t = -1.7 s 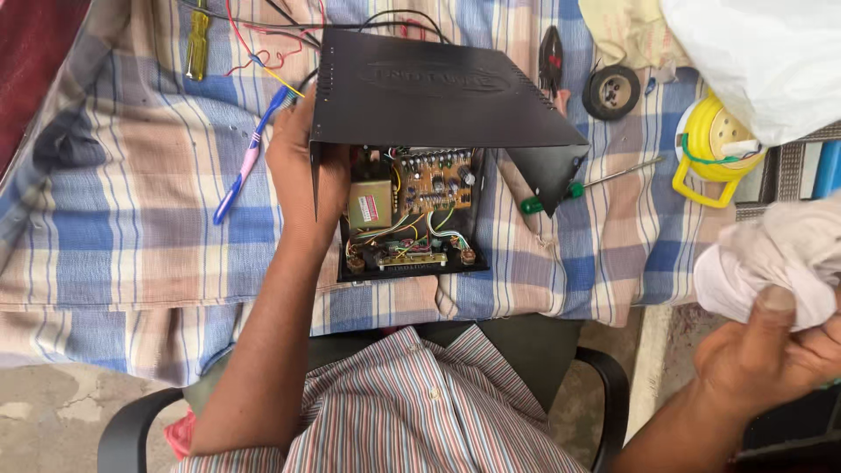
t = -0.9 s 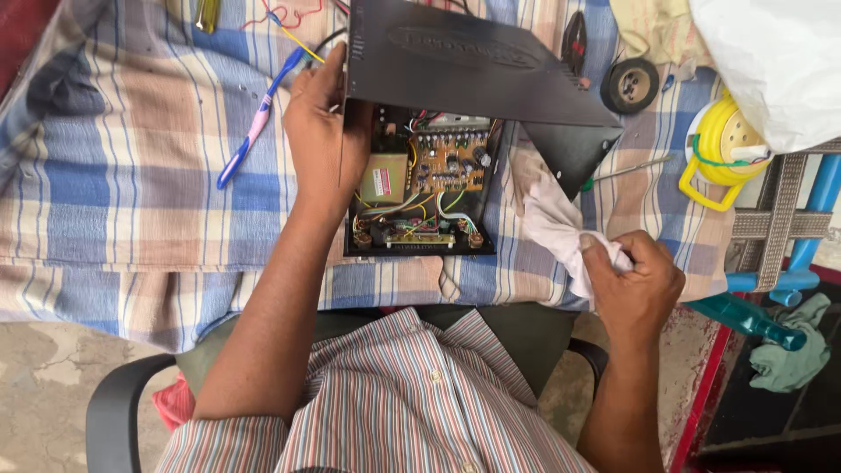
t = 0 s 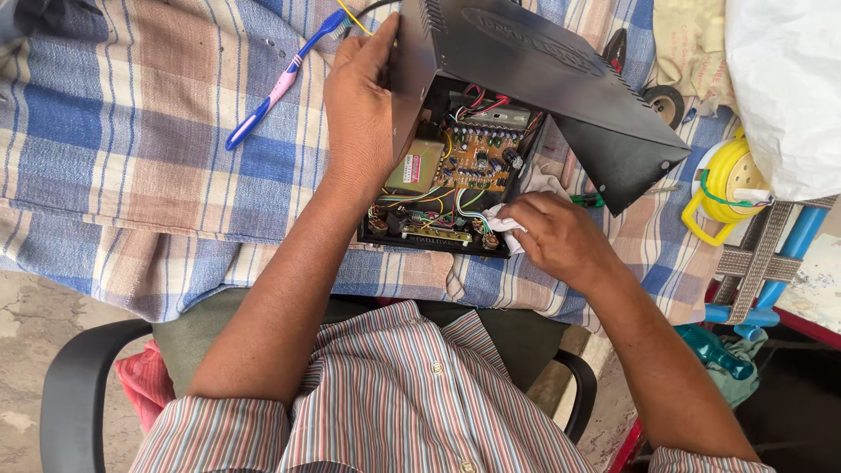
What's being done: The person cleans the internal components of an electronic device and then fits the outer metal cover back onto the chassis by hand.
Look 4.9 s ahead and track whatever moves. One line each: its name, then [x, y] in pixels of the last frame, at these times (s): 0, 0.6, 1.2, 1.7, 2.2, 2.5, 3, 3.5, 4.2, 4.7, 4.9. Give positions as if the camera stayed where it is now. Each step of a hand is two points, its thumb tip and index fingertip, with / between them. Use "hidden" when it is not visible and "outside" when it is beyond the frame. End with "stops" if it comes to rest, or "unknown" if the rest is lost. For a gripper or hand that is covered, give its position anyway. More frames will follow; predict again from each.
white cleaning cloth: [523, 210] [521, 205] [519, 204] [544, 214] [525, 194] [519, 204] [511, 212] [523, 232] [559, 194] [560, 205] [546, 192]
right hand: [510, 234]/[499, 217] [506, 233]/[491, 218] [517, 229]/[497, 216] [545, 223]/[528, 207] [538, 161]/[544, 152] [521, 190]/[529, 175] [522, 195]/[517, 174] [519, 216]/[522, 210] [611, 207]/[625, 195] [557, 193]/[570, 180] [548, 176]/[555, 163]

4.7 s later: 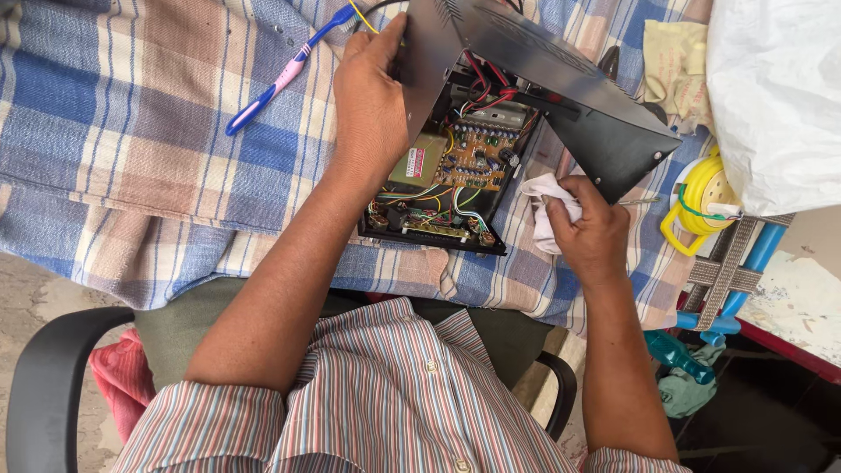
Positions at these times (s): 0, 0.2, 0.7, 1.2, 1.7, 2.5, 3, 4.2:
white cleaning cloth: [548, 208] [537, 194] [517, 190] [522, 181] [512, 200] [517, 184] [521, 186] [476, 189]
black metal cover: [545, 63] [549, 67] [539, 64] [543, 63] [537, 63] [530, 65] [534, 58] [528, 67]
right hand: [546, 196]/[558, 184] [539, 179]/[546, 167] [514, 180]/[519, 174] [528, 195]/[505, 178] [512, 215]/[488, 206] [527, 206]/[498, 193] [520, 209]/[498, 196] [502, 205]/[496, 186]

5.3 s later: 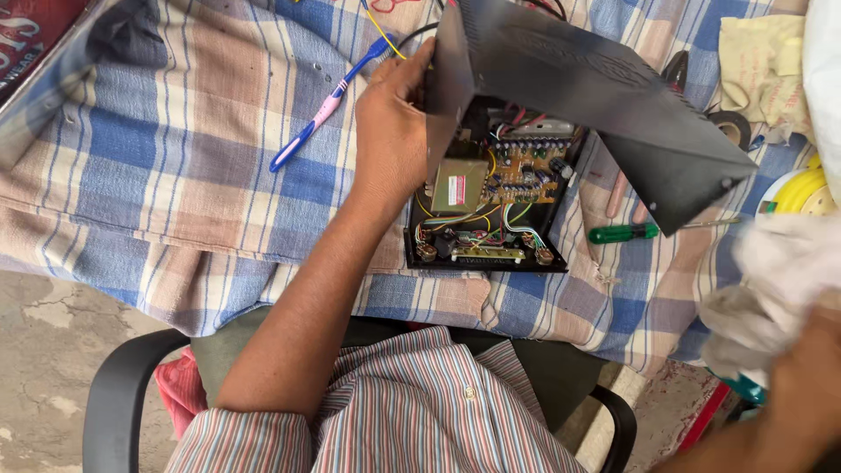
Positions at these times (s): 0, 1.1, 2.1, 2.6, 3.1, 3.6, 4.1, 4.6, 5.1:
white cleaning cloth: [775, 289] [760, 322] stops
black metal cover: [585, 76] [607, 53] hidden hidden [634, 41] [618, 77] [584, 106] [563, 126] [541, 153]
amplifier chassis with circuit board: [493, 191] [533, 224] [530, 353] stops
left hand: [470, 101]/[430, 43] [491, 65]/[440, 62] unknown
right hand: [704, 252]/[735, 223] [575, 297]/[585, 280] [553, 294]/[557, 285] [565, 279]/[572, 269] [714, 192]/outside [772, 121]/[756, 81] [702, 211]/[692, 174] [646, 240]/[645, 209] [592, 274]/[596, 246]

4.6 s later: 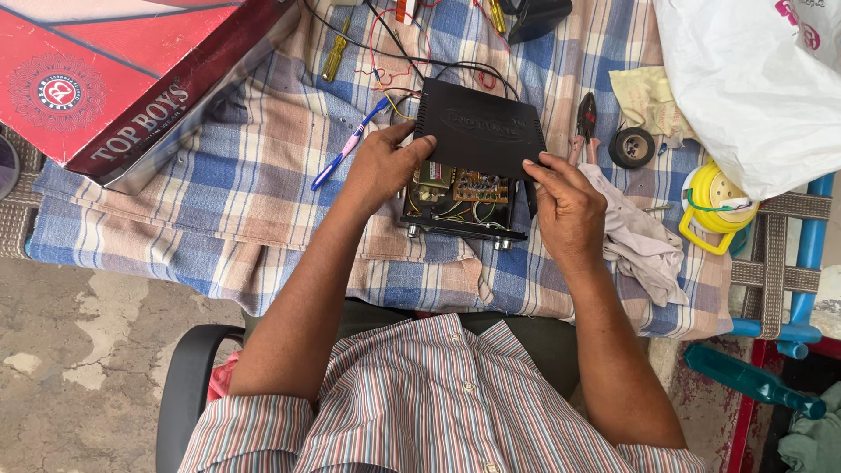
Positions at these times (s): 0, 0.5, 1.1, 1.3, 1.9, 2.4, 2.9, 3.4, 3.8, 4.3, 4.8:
white cleaning cloth: [637, 236] [637, 236] [637, 236] [637, 236] [637, 236] [637, 236] [637, 236] [637, 236] [664, 233] [682, 256] [700, 278]
black metal cover: [480, 129] [474, 148] [468, 157] [468, 157] [465, 156] [466, 161] [469, 160] [470, 161] [467, 164] [470, 161] [489, 167]
amplifier chassis with circuit board: [465, 191] [465, 191] [465, 191] [465, 191] [465, 191] [465, 191] [456, 218] [467, 221] [466, 226] [469, 224] [485, 235]
left hand: [430, 142]/[407, 127] [421, 176]/[407, 145] [375, 127]/[355, 99] [384, 108]/[369, 97] [387, 92]/[386, 88] [412, 104]/[418, 105] [398, 108]/[412, 96] [396, 112]/[405, 96] [400, 116]/[404, 104] [429, 193]/[404, 153] [452, 210]/[431, 175]
right hand: [539, 182]/[529, 161] [520, 216]/[514, 192] [538, 228]/[534, 203] [534, 230]/[531, 206] [477, 124]/[497, 80] [476, 124]/[494, 87] [527, 175]/[521, 166] [530, 178]/[521, 168] [588, 206]/[601, 187] [721, 247]/[721, 248] [548, 237]/[563, 204]

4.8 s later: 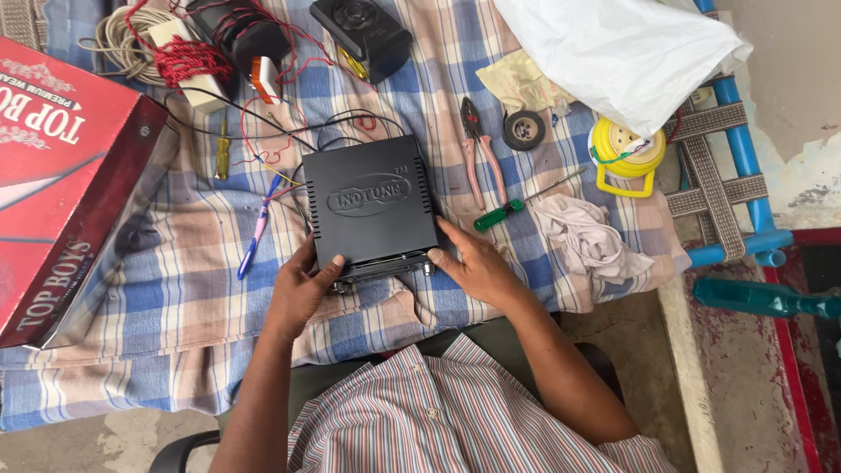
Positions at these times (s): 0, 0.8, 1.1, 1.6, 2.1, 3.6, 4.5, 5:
black metal cover: [371, 200] [361, 137] stops
amplifier chassis with circuit board: [384, 264] [372, 225] stops
blue and pink toothbrush: [260, 226] [260, 226] [260, 226] [276, 203] [282, 261] [477, 223] [487, 205] [489, 228]
left hand: [339, 255]/[317, 227] [298, 138]/[280, 137] [277, 159]/[273, 162] [255, 239]/[236, 231] [306, 284]/[293, 287] [318, 261]/[304, 253] stops
right hand: [435, 247]/[444, 211] [549, 180]/[550, 170] [520, 210]/[515, 197] [461, 231]/[458, 218] [403, 294]/[398, 268] [471, 226]/[450, 216] [479, 193]/[452, 199] [479, 215]/[461, 214]

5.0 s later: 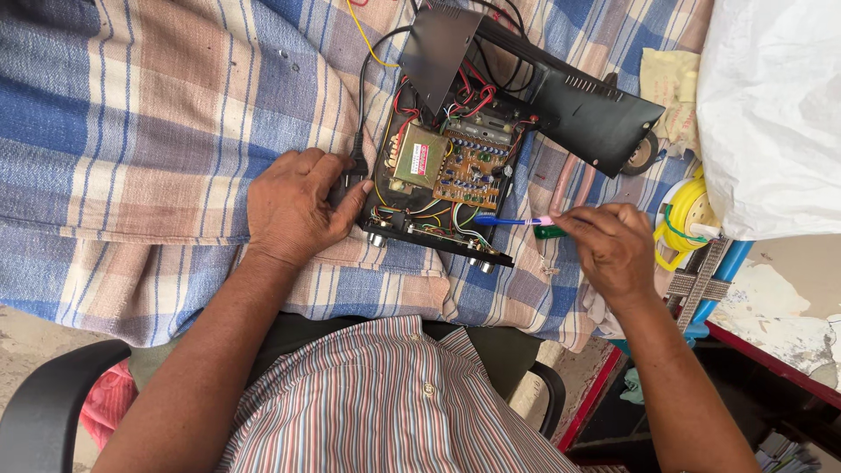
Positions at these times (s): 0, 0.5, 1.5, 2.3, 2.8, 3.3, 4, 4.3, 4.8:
blue and pink toothbrush: [543, 221] [544, 222] [554, 202] [549, 219] [480, 205] [474, 214] [447, 204] [469, 212] [450, 204]
right hand: [576, 222]/[561, 214] [569, 238]/[549, 222] [593, 202]/[563, 192] [573, 226]/[560, 205] [514, 215]/[486, 198] [512, 219]/[490, 206] [484, 221]/[461, 203] [500, 227]/[475, 210] [484, 219]/[466, 203]

